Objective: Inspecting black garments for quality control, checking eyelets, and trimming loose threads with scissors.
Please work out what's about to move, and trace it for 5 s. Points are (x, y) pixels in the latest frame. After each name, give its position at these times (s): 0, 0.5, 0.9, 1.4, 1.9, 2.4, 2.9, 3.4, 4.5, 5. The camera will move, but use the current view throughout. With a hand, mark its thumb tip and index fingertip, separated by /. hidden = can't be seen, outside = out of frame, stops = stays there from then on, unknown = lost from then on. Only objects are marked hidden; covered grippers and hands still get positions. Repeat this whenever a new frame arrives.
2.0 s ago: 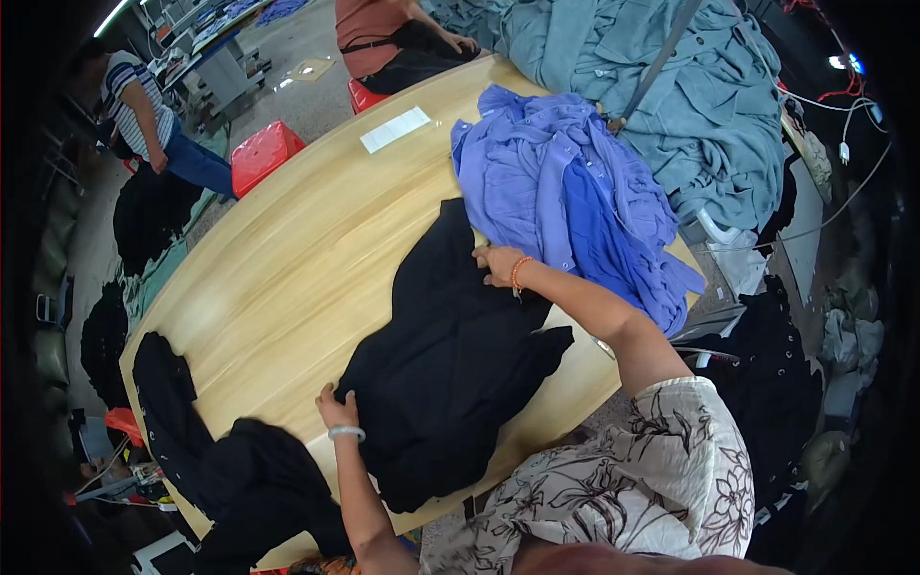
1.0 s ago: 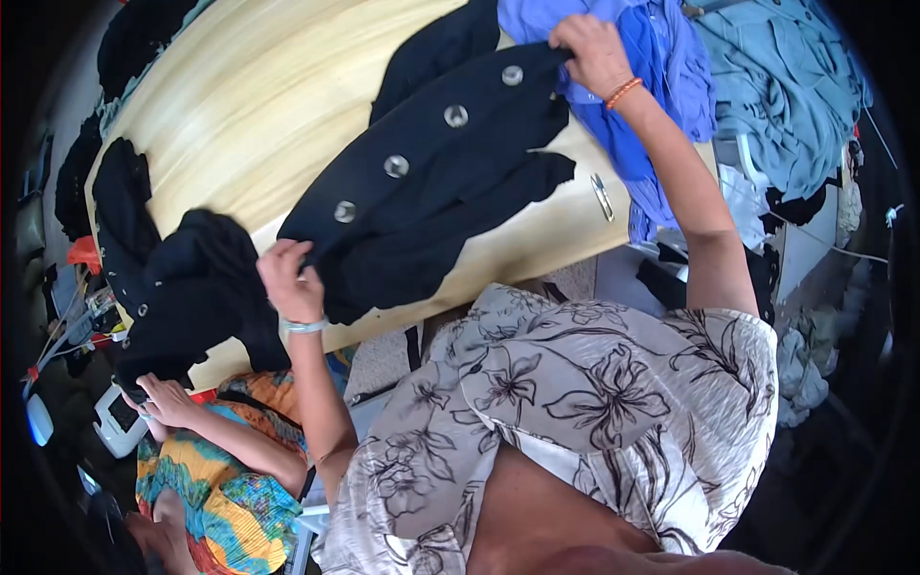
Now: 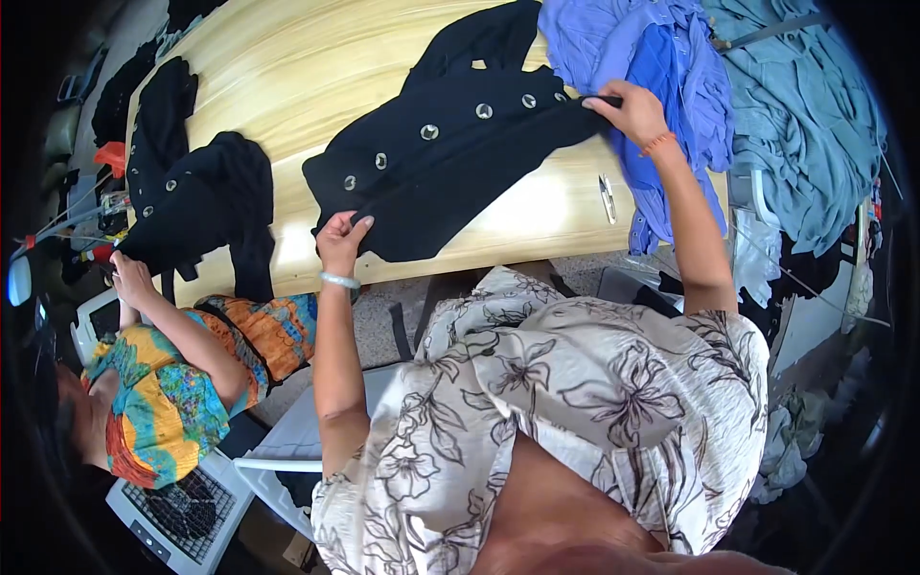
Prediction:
black buttoned cardigan: (436, 155) (437, 144) (457, 138) (451, 133) (451, 128) (444, 137) (435, 145) (438, 138) (443, 138) (423, 154)
left hand: (369, 219)/(362, 214) (376, 219)/(375, 216) (367, 219)/(362, 223) (366, 185)/(362, 176) (372, 194)/(374, 188) (374, 219)/(376, 194) (367, 207)/(372, 203) (386, 169)/(390, 151) (419, 194)/(427, 180) (420, 191)/(425, 185)
right hand: (593, 101)/(603, 98) (384, 231)/(364, 205) (379, 226)/(380, 211) (382, 223)/(380, 212) (381, 211)/(381, 195) (383, 214)/(390, 205) (390, 215)/(385, 209) (402, 209)/(409, 203) (434, 201)/(436, 187) (446, 198)/(436, 192)

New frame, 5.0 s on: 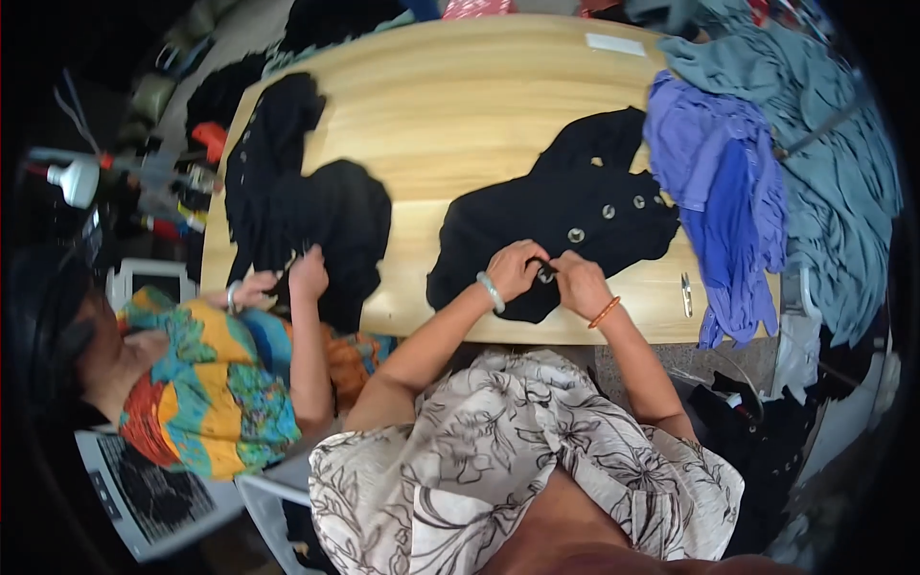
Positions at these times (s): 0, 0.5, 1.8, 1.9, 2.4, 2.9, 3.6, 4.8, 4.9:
black buttoned cardigan: (546, 230) (550, 228) (572, 219) (574, 217) (571, 218) (582, 200) (576, 196) (571, 212) (570, 210)
left hand: (537, 263)/(542, 259) (530, 252)/(532, 241) (563, 241)/(564, 239) (568, 245)/(571, 240) (558, 235)/(563, 232) (577, 219)/(583, 209) (597, 226)/(601, 222) (611, 233)/(614, 222) (623, 231)/(628, 221)
right hand: (561, 274)/(552, 267) (586, 271)/(586, 264) (575, 256)/(579, 241) (575, 254)/(579, 241) (584, 244)/(574, 236) (612, 246)/(615, 244) (612, 241)/(617, 227) (637, 262)/(638, 256) (638, 260)/(638, 254)

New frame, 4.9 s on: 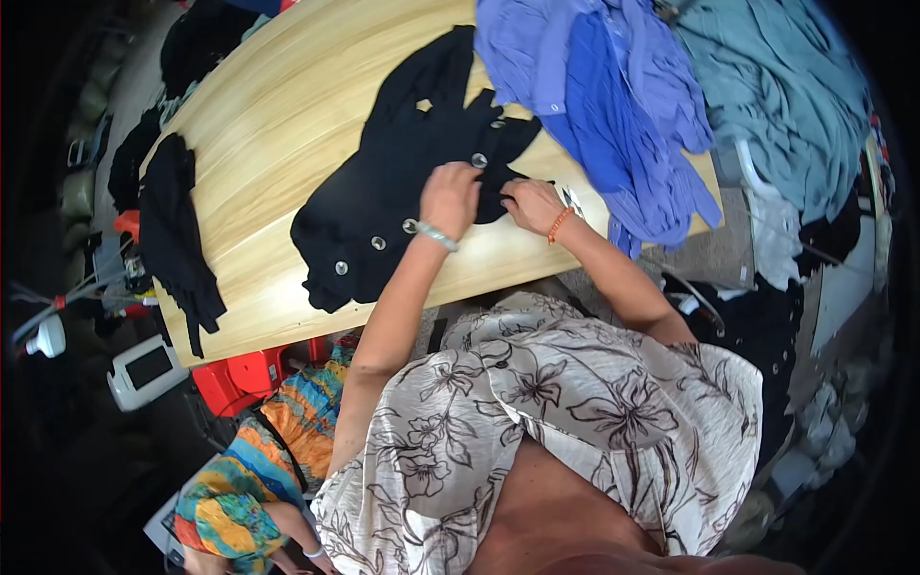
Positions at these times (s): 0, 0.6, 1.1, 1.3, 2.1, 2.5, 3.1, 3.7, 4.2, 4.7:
black buttoned cardigan: (405, 190) (399, 197) (394, 194) (396, 193) (404, 186) (408, 196) (405, 191) (401, 199) (394, 204) (388, 217)
left hand: (471, 186)/(471, 174) (507, 175)/(508, 174) (497, 196)/(501, 186) (491, 198)/(497, 192) (501, 183)/(505, 174) (519, 184)/(516, 177) (526, 182)/(527, 182) (522, 203)/(525, 198) (519, 220)/(514, 209) (372, 284)/(347, 272)
right hand: (506, 205)/(507, 197) (517, 192)/(517, 179) (518, 195)/(510, 183) (521, 196)/(507, 188) (526, 206)/(527, 196) (535, 214)/(538, 205) (533, 200)/(533, 180) (549, 204)/(535, 195) (538, 218)/(538, 217) (514, 200)/(512, 169)

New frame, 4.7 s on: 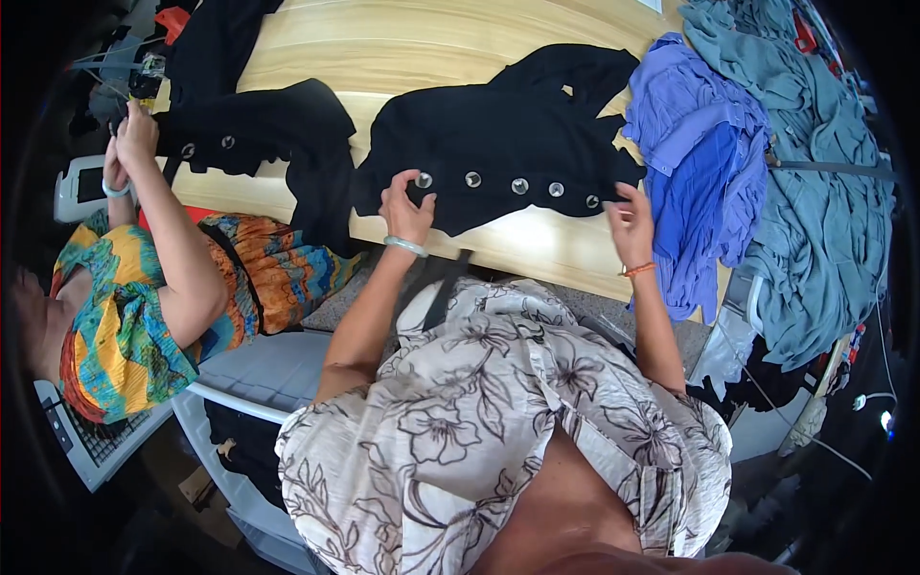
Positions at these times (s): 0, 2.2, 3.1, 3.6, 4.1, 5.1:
black buttoned cardigan: (496, 149) (658, 484) hidden hidden hidden hidden
black buttoned cardigan: hidden (627, 301) (520, 161) (486, 138) (522, 113) (547, 81)
left hand: (434, 199)/(419, 172) (593, 438)/(617, 417) (402, 203)/(410, 166) (402, 174)/(394, 166) (424, 239)/(439, 223) (370, 89)/(370, 79)
right hand: (604, 209)/(618, 186) (706, 504)/(709, 515) (586, 257)/(597, 232) (587, 228)/(578, 210) (493, 213)/(475, 191) (667, 81)/(658, 66)

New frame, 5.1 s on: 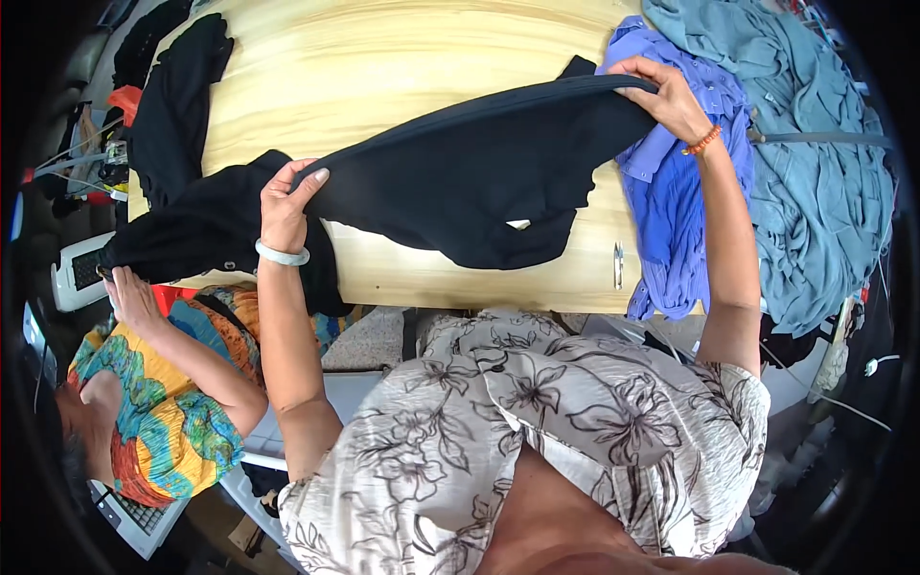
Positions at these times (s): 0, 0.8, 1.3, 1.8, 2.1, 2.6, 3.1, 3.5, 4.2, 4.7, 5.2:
black buttoned cardigan: (474, 170) (475, 237) (525, 208) (473, 193) (479, 196) (485, 211) (487, 230) (472, 218) (461, 218) (459, 221) (443, 227)
left hand: (323, 174)/(321, 163) (400, 223)/(385, 209) (393, 232)/(397, 221) (307, 210)/(298, 205) (321, 210)/(317, 201) (397, 285)/(384, 262) (389, 279)/(383, 276) (397, 271)/(395, 267) (391, 237)/(388, 222) (409, 240)/(409, 238) (411, 262)/(411, 243)
right hand: (622, 89)/(611, 74) (573, 213)/(569, 203) (418, 233)/(404, 207) (549, 87)/(543, 68) (610, 98)/(605, 85) (583, 271)/(581, 244) (628, 225)/(628, 215) (421, 272)/(408, 249) (417, 271)/(415, 257) (415, 264)/(411, 245) (417, 261)/(416, 244)

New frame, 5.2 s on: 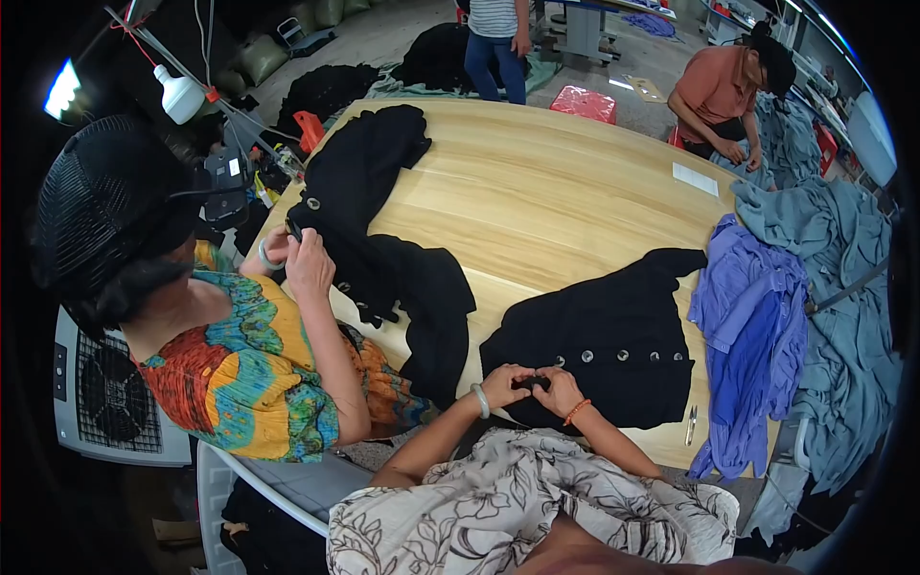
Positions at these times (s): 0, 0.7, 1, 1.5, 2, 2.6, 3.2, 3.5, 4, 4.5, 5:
left hand: (528, 388)/(533, 373) (510, 373)/(509, 374) (541, 388)/(556, 363) (536, 372)/(543, 355) (551, 369)/(554, 367) (549, 381)/(554, 374) (547, 381)/(550, 376) (553, 370)/(559, 363) (585, 374)/(593, 365) (588, 373)/(589, 371) (589, 388)/(592, 376)
right hand: (535, 387)/(538, 374) (539, 392)/(540, 387) (555, 384)/(555, 382) (555, 396)/(556, 391) (559, 384)/(564, 375) (560, 388)/(561, 376) (566, 393)/(562, 385) (593, 385)/(594, 383) (592, 393)/(591, 388) (594, 389)/(598, 380) (596, 390)/(597, 377)

